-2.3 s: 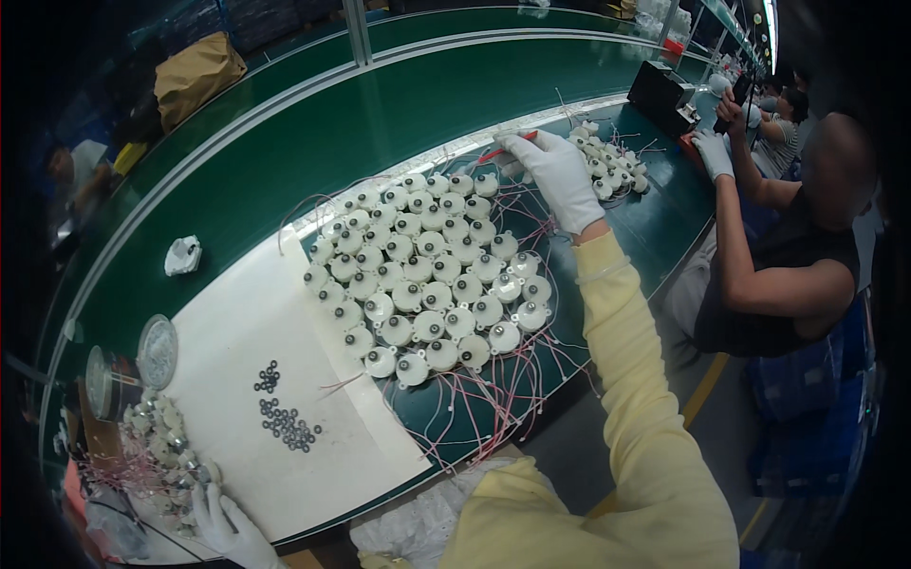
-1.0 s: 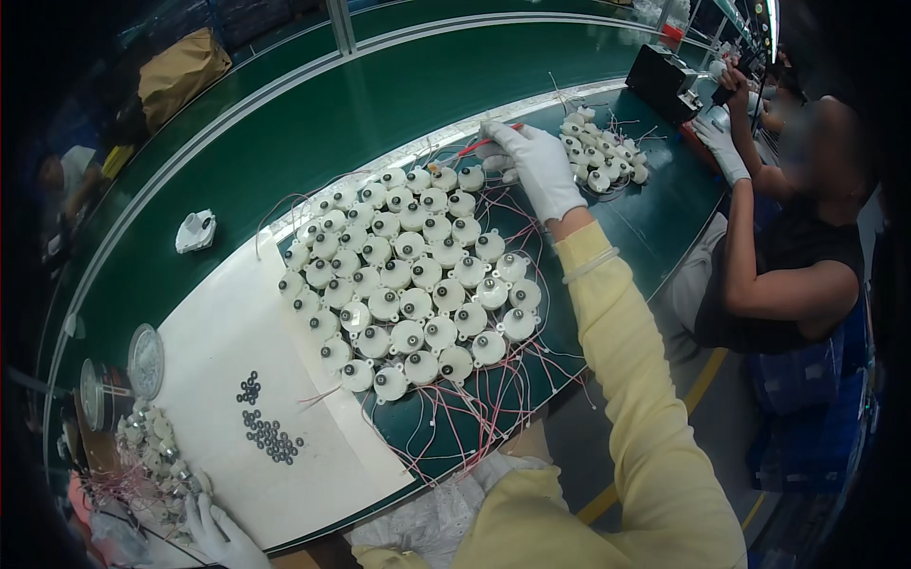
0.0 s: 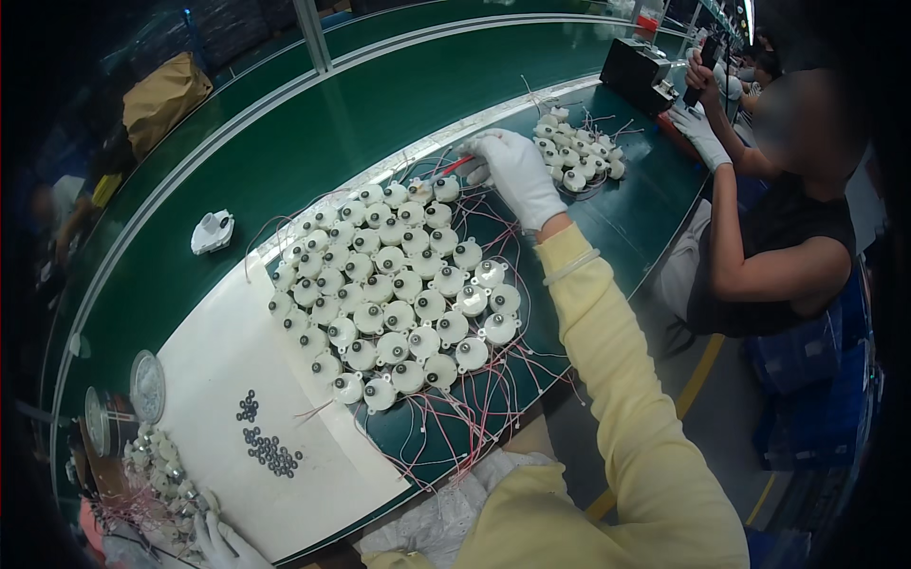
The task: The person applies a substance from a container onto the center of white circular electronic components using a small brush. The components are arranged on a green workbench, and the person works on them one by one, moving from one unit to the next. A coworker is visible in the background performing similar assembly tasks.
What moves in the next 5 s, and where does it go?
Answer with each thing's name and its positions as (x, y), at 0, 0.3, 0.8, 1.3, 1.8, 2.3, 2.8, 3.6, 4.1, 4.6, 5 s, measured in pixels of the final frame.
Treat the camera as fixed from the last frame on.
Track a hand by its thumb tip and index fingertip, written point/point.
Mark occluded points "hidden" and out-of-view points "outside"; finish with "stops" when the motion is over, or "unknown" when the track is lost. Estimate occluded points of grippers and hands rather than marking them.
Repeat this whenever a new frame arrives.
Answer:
small red-handled brush: (455, 166) (446, 167) (447, 166) (449, 162) (469, 161) (472, 163) (479, 158) (472, 150) (476, 153) (479, 155) (477, 163)
right hand: (477, 141)/(463, 151) (469, 142)/(454, 152) (476, 140)/(459, 150) (486, 136)/(464, 148) (504, 130)/(484, 142) (500, 134)/(484, 146) (508, 130)/(490, 140) (507, 127)/(487, 135) (512, 108)/(498, 140) (511, 108)/(496, 146) (502, 110)/(495, 151)

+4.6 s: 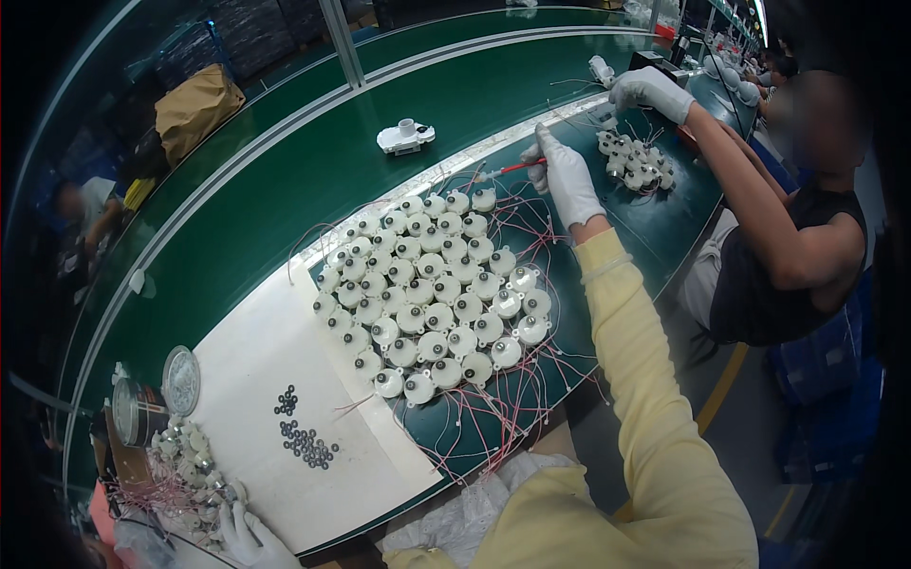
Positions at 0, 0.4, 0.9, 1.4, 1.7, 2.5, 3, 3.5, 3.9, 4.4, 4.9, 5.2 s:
small red-handled brush: (512, 168) (511, 176) (508, 176) (510, 177) (513, 175) (485, 185) (472, 172) (488, 196) (497, 205) stops
right hand: (541, 123)/(528, 160) (533, 126)/(527, 165) (529, 127)/(524, 166) (527, 128)/(525, 168) (534, 124)/(527, 164) (513, 136)/(505, 176) (502, 166)/(484, 165) (518, 189)/(492, 191) (524, 188)/(503, 197) (521, 194)/(500, 200) (522, 206)/(500, 201) (523, 207)/(501, 202)

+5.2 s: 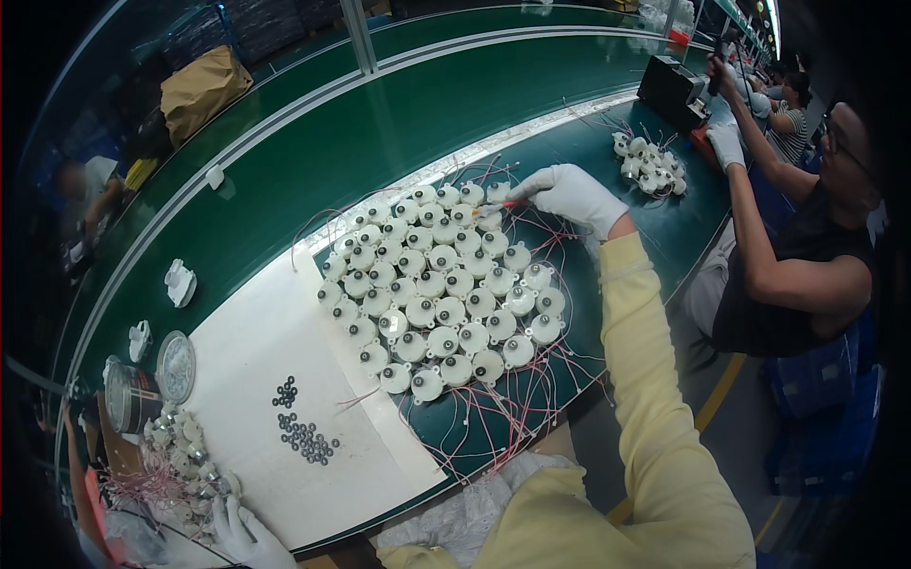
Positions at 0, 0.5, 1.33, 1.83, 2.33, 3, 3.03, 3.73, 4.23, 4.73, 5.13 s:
small red-handled brush: (507, 205) (508, 196) (512, 191) (510, 201) (513, 203) (517, 202) (517, 202) (522, 196) (514, 183) (475, 195) (481, 183)
right hand: (536, 204)/(514, 197) (532, 183)/(513, 177) (539, 169)/(530, 172) (530, 180)/(526, 186) (535, 181)/(531, 185) (546, 182)/(538, 184) (547, 181)/(539, 183) (547, 177)/(537, 182) (544, 169)/(529, 169) (510, 188)/(488, 190) (514, 174)/(500, 175)

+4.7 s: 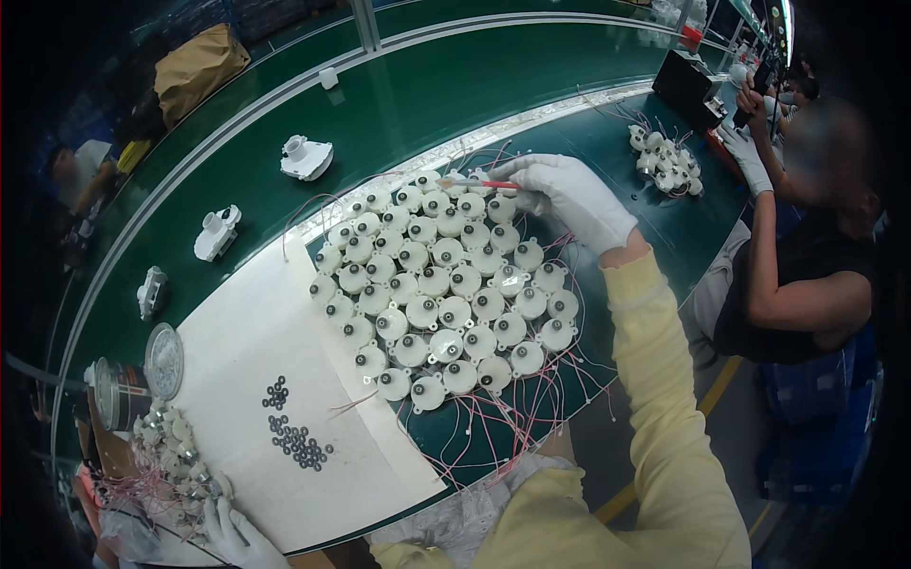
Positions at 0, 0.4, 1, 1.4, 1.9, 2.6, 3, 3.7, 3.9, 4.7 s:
small red-handled brush: (484, 184) (491, 171) (517, 128) (520, 135) (517, 177) (529, 158) (509, 163) (515, 199) (512, 205) (508, 208)
right hand: (522, 178)/(498, 179) (528, 163)/(511, 163) (561, 131)/(555, 113) (549, 134)/(566, 87) (542, 139)/(530, 105) (550, 135)/(529, 102) (547, 141)/(541, 131) (542, 167)/(532, 145) (536, 169)/(527, 150) (531, 173)/(521, 152)

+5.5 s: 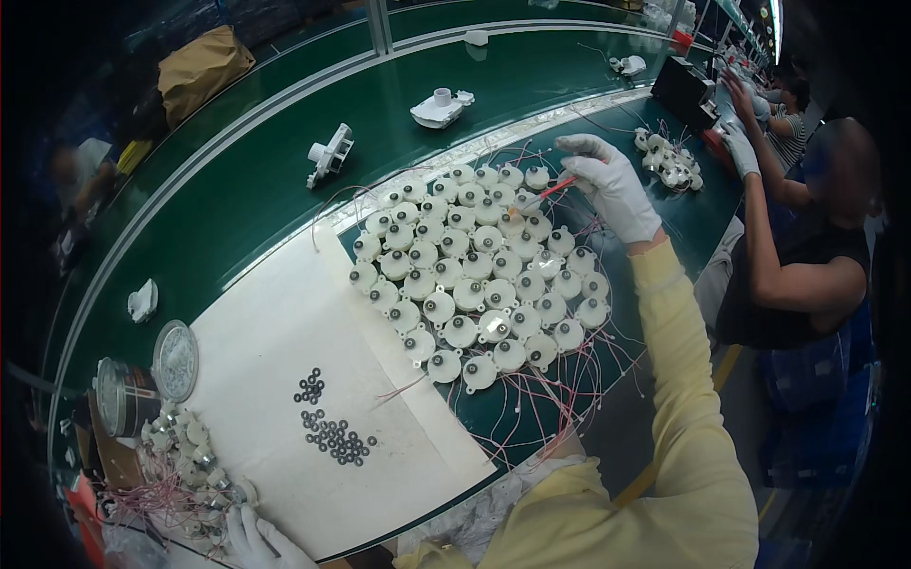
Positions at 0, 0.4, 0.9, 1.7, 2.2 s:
small red-handled brush: (545, 193) (542, 198) (562, 189) (563, 202) (563, 200)
right hand: (570, 161)/(558, 143) (562, 170)/(551, 153) (592, 154)/(581, 135) (579, 170)/(567, 151) (582, 166)/(571, 146)

